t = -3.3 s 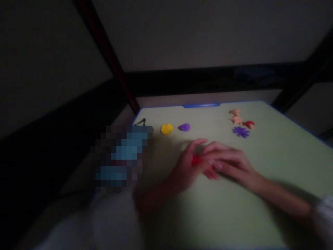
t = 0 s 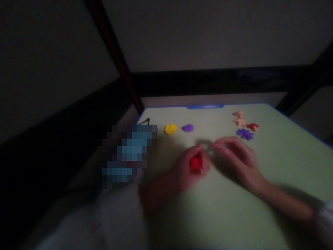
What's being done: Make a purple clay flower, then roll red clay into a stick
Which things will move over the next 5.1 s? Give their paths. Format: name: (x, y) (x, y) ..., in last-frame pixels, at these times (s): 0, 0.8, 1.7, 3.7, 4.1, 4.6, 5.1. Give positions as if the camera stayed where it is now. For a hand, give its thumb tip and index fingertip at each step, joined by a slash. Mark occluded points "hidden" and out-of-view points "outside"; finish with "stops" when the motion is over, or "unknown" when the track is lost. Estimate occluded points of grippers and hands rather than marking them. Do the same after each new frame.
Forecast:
red clay: (196, 163) (208, 154) (232, 160) (209, 153) (208, 162) (210, 164) (212, 162)
left hand: (202, 145)/(201, 163) (192, 138)/(213, 143) (202, 148)/(205, 147) (212, 151)/(215, 151) (218, 163)/(219, 163) (222, 168)/(222, 159) (209, 152)/(211, 149)
right hand: (221, 149)/(217, 146) (214, 161)/(210, 143) (219, 143)/(221, 148) (212, 161)/(207, 144) (204, 173)/(202, 149) (204, 173)/(204, 150) (207, 172)/(211, 161)

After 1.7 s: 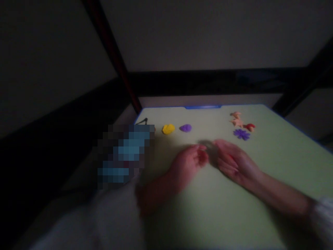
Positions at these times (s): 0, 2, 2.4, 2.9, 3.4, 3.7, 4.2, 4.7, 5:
red clay: (229, 160) (206, 154) (205, 162) (208, 164) (209, 162) (211, 168) (215, 166) (208, 161) (207, 162)
left hand: (199, 148)/(202, 147) (209, 151)/(213, 151) (215, 163)/(216, 163) (219, 168)/(220, 160) (207, 152)/(209, 150) (209, 155)/(214, 156) (212, 156)/(214, 158) (211, 154)/(210, 144) (209, 154)/(213, 149)
right hand: (217, 143)/(218, 149) (210, 161)/(205, 144) (202, 173)/(199, 149) (201, 173)/(201, 151) (204, 172)/(209, 161) (205, 175)/(209, 171) (205, 172)/(207, 171) (204, 171)/(210, 169) (205, 172)/(208, 168)

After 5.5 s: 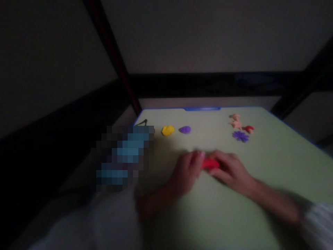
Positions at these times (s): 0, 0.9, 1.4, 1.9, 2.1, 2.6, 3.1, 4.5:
red clay: (210, 164) (205, 164) (206, 160) (208, 160) (207, 157) (209, 147) (223, 143) (210, 152)
left hand: (204, 153)/(201, 170) (203, 150)/(201, 169) (210, 156)/(208, 157) (207, 154)/(207, 156) (205, 151)/(204, 154) (200, 148)/(197, 149) (198, 146)/(202, 142) (192, 154)/(197, 140)
right hand: (207, 170)/(209, 169) (207, 169)/(209, 174) (205, 162)/(206, 173) (208, 158)/(212, 170) (212, 149)/(217, 168) (217, 141)/(219, 153) (225, 135)/(224, 147) (209, 158)/(205, 153)

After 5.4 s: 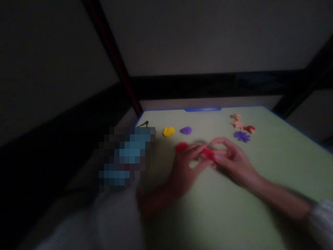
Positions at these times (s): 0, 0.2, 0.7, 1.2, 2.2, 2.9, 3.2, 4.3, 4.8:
red clay: (209, 153) (207, 160) (196, 151) (210, 160) (214, 174) (211, 171) (211, 175) (207, 166) (203, 157)
left hand: (211, 162)/(210, 147) (216, 170)/(213, 155) (200, 154)/(203, 158) (212, 161)/(209, 174) (221, 172)/(224, 179) (222, 182)/(219, 181) (226, 187)/(218, 181) (218, 173)/(216, 175) (211, 158)/(220, 159)
right hand: (213, 158)/(210, 147) (209, 164)/(209, 149) (215, 148)/(210, 147) (210, 168)/(202, 153) (210, 186)/(199, 165) (208, 178)/(206, 178) (204, 180)/(200, 180) (205, 175)/(200, 165) (215, 152)/(212, 145)

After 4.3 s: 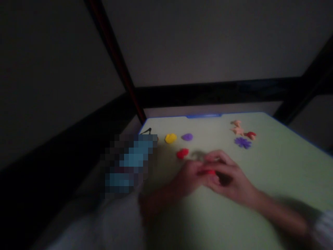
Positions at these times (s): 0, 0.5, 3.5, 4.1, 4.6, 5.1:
red clay: (208, 173) (204, 164) (214, 159) (204, 154) (205, 149) (210, 152)
left hand: (218, 179)/(217, 182) (211, 165)/(220, 165) unknown
right hand: (206, 181)/(201, 172) (215, 159)/(212, 152) (214, 138)/(209, 131) (207, 152)/(204, 153) (206, 152)/(206, 148) (207, 157)/(208, 150)

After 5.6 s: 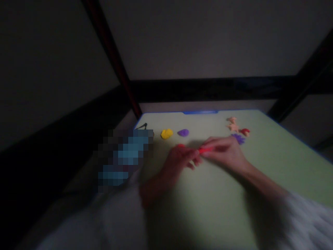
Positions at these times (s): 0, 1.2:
left hand: (197, 152)/(199, 161) (201, 155)/(198, 168)
right hand: (202, 154)/(201, 151) (200, 162)/(198, 158)

